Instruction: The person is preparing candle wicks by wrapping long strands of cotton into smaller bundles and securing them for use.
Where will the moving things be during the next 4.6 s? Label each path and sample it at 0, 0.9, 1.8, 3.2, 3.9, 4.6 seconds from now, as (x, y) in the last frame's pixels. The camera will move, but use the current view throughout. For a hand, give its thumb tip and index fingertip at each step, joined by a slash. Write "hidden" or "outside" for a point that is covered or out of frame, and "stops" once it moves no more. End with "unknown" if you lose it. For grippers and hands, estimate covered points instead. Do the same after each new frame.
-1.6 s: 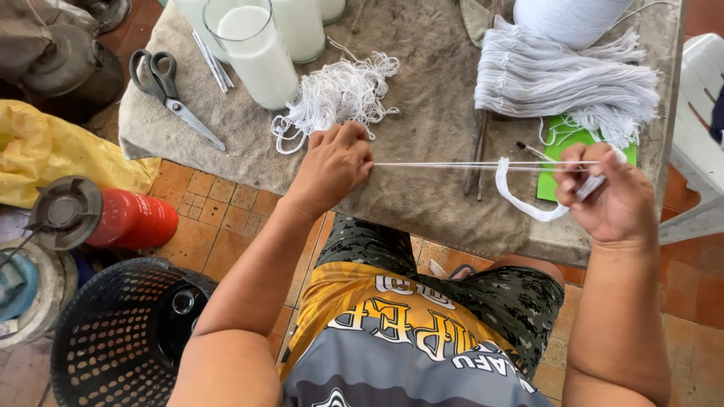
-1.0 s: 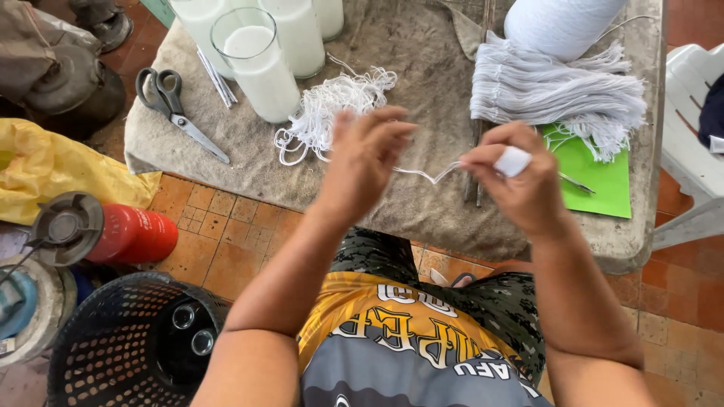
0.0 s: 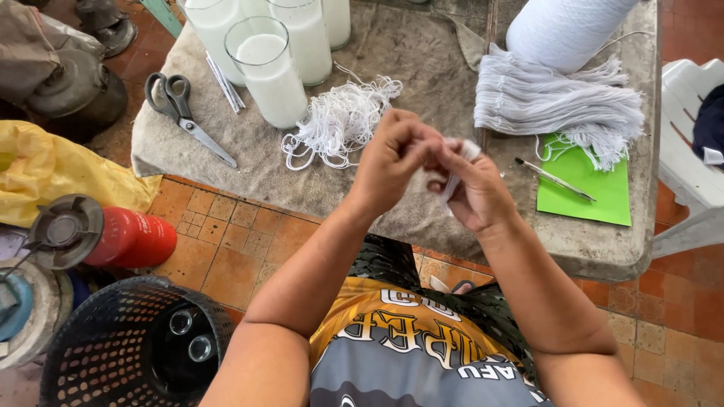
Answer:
small bundle of white wicks: (457, 173) (494, 148) (507, 139) (597, 190) (515, 163) (537, 207)
white cotton strand: hidden hidden hidden (462, 129) (467, 163) (463, 178)
left hand: (439, 143)/(439, 145) (436, 145)/(434, 142) (421, 160)/(428, 161) (353, 127)/(357, 122) (444, 161)/(452, 174) (436, 162)/(431, 156)
right hand: (441, 151)/(433, 153) (454, 137)/(451, 139) (612, 64)/(555, 40) (601, 140)/(618, 119) (480, 152)/(480, 154) (520, 162)/(521, 165)

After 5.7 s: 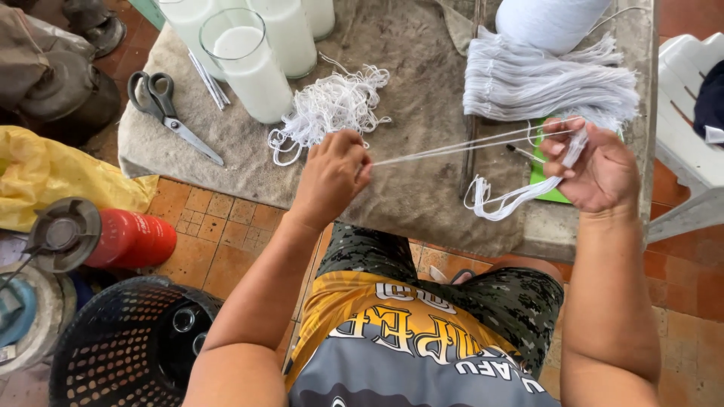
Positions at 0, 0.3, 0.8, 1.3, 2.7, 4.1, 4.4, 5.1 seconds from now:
small bundle of white wicks: (547, 183) (544, 160) (500, 131) (467, 133) (455, 145) (418, 119) (420, 120) (495, 142)
white cotton strand: (469, 146) (454, 123) (449, 124) (438, 112) hidden hidden hidden hidden
white cotton strand: hidden hidden hidden hidden hidden (365, 118) (369, 117) (411, 101)
left hand: (373, 170)/(362, 166) (336, 126)/(339, 133) (445, 131)/(442, 124) (431, 121)/(431, 114) (446, 136)/(459, 134) (357, 108)/(355, 107) (361, 105)/(360, 112) (308, 123)/(313, 128)
right hand: (585, 135)/(582, 130) (541, 102)/(549, 108) (449, 120)/(453, 118) (441, 129)/(439, 126) (424, 162)/(434, 117) (374, 126)/(375, 120) (382, 131)/(381, 120) (526, 81)/(519, 84)

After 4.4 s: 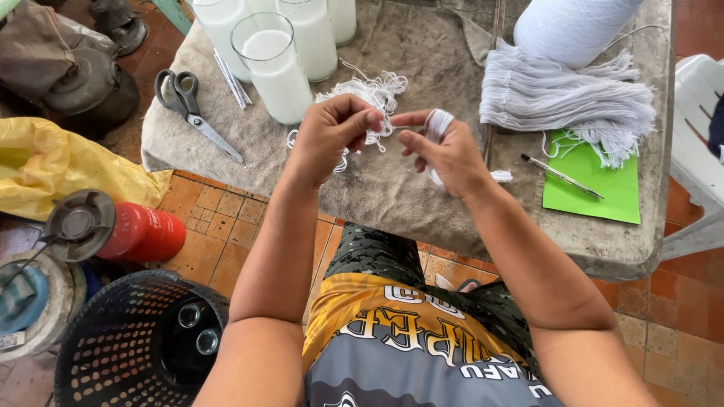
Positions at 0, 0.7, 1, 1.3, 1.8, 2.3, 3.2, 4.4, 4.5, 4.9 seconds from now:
small bundle of white wicks: (437, 128) (509, 152) (600, 154) (524, 146) (513, 187) (534, 201) (544, 206) (519, 155) (512, 140) (486, 145)
white cotton strand: (387, 123) (428, 109) (461, 128) (467, 133) (458, 159) (473, 163) (462, 170) (459, 139) (461, 141) (449, 128)
left hand: (380, 112)/(379, 118) (328, 127)/(332, 133) (272, 98)/(277, 101) (408, 113)/(413, 96) (414, 161)/(404, 171) (439, 189)/(432, 180) (406, 152)/(397, 155) (456, 142)/(454, 139) (464, 143)/(460, 136) (439, 129)/(437, 123)
right hand: (399, 137)/(398, 127) (542, 94)/(534, 96) (697, 89)/(691, 93) (488, 166)/(487, 163) (524, 149)/(520, 151) (561, 158)/(559, 156) (578, 162)/(581, 151) (464, 138)/(502, 98) (483, 127)/(472, 117) (454, 140)/(455, 137)

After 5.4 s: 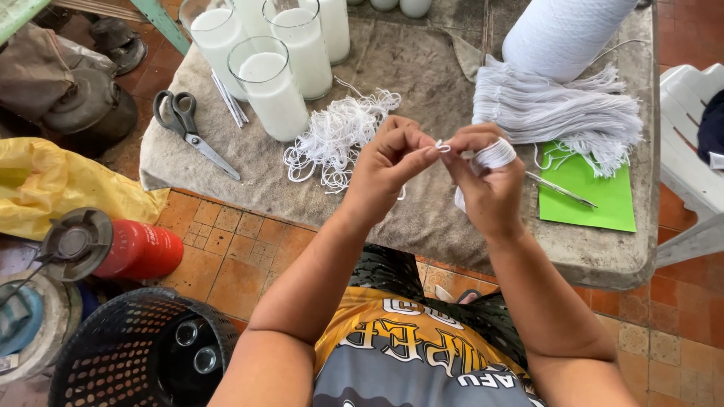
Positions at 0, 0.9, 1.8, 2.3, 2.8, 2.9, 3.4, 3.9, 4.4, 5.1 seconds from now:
small bundle of white wicks: (492, 157) (512, 139) (454, 162) (436, 189) (485, 185) (513, 200) (550, 215) (548, 216) (574, 202) (515, 170)
white cotton strand: hidden hidden (416, 157) (398, 151) (438, 169) (435, 168) (454, 172) (459, 174) (482, 154) (461, 162)
left hand: (435, 152)/(434, 149) (452, 172)/(465, 168) (415, 153)/(412, 148) (381, 97)/(381, 98) (417, 161)/(409, 173) (380, 159)/(368, 169) (380, 166)/(379, 167) (398, 161)/(391, 161) (389, 161)/(382, 156) (478, 170)/(475, 146)
right hand: (446, 145)/(449, 147) (494, 126)/(530, 65) (406, 175)/(405, 151) (406, 193)/(400, 176) (460, 163)/(461, 164) (496, 170)/(496, 172) (550, 172)/(553, 179) (548, 173)/(550, 179) (610, 154)/(609, 156) (464, 158)/(466, 154)

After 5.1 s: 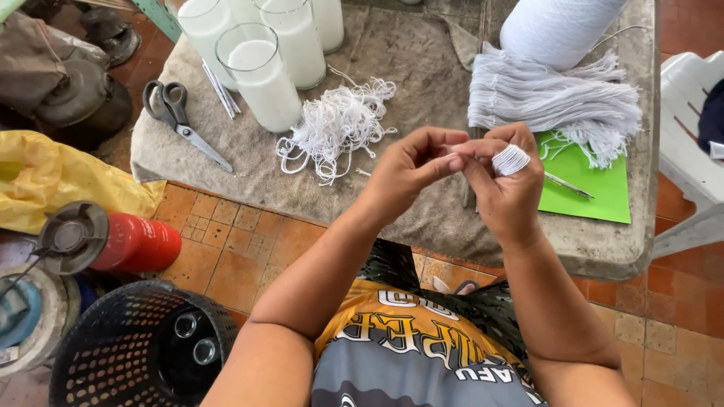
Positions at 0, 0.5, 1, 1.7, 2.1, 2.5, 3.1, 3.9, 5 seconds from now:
small bundle of white wicks: (509, 161) (457, 166) (504, 155) (487, 167) (506, 180) (579, 150) (417, 148) (402, 142) (551, 213)
white cotton strand: (455, 153) (467, 191) (458, 153) (470, 158) (486, 167) hidden hidden hidden hidden
white cotton strand: hidden hidden hidden hidden hidden hidden (367, 141) (371, 144) (460, 178)
left hand: (472, 161)/(469, 136) (467, 193)/(467, 183) (452, 157)/(453, 153) (454, 163)/(451, 152) (453, 183)/(458, 167) (338, 144)/(330, 138) (374, 131)/(372, 134) (375, 150)/(375, 117) (379, 185)/(372, 183)
right hand: (458, 149)/(460, 144) (449, 171)/(441, 176) (464, 145)/(465, 145) (508, 142)/(496, 160) (535, 153)/(537, 167) (564, 122)/(646, 70) (381, 161)/(377, 132) (370, 155)/(374, 155) (558, 167)/(567, 169)

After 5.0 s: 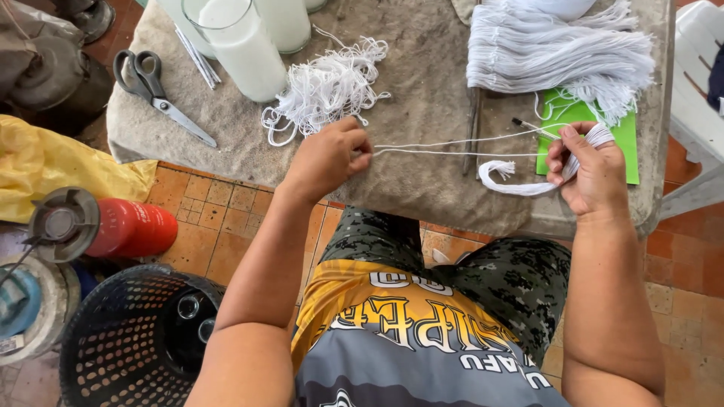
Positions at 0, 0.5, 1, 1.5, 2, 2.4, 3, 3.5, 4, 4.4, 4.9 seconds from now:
small bundle of white wicks: (554, 181) (551, 191) (560, 160) (527, 125) (474, 151) (515, 131) (516, 139) (462, 172) (630, 152) (516, 121) (416, 129)
white cotton strand: (458, 147) (461, 149) (453, 130) (464, 120) (485, 165) (464, 117) (460, 124) hidden hidden hidden hidden
left hand: (372, 158)/(365, 156) (379, 142)/(371, 143) (362, 138)/(354, 137) (463, 121)/(462, 110) (475, 165)/(476, 156) (451, 118)/(451, 105) (455, 130)/(453, 124) (464, 139)/(464, 129) (335, 122)/(328, 125) (347, 113)/(345, 111) (319, 74)/(328, 78)
right hand: (563, 130)/(573, 133) (577, 137)/(578, 143) (557, 102)/(587, 93) (469, 113)/(476, 114) (468, 139)/(456, 146) (469, 128)/(468, 130) (467, 122)/(471, 125) (440, 199)/(444, 194) (698, 95)/(688, 102) (481, 116)/(488, 79) (382, 139)/(373, 129)

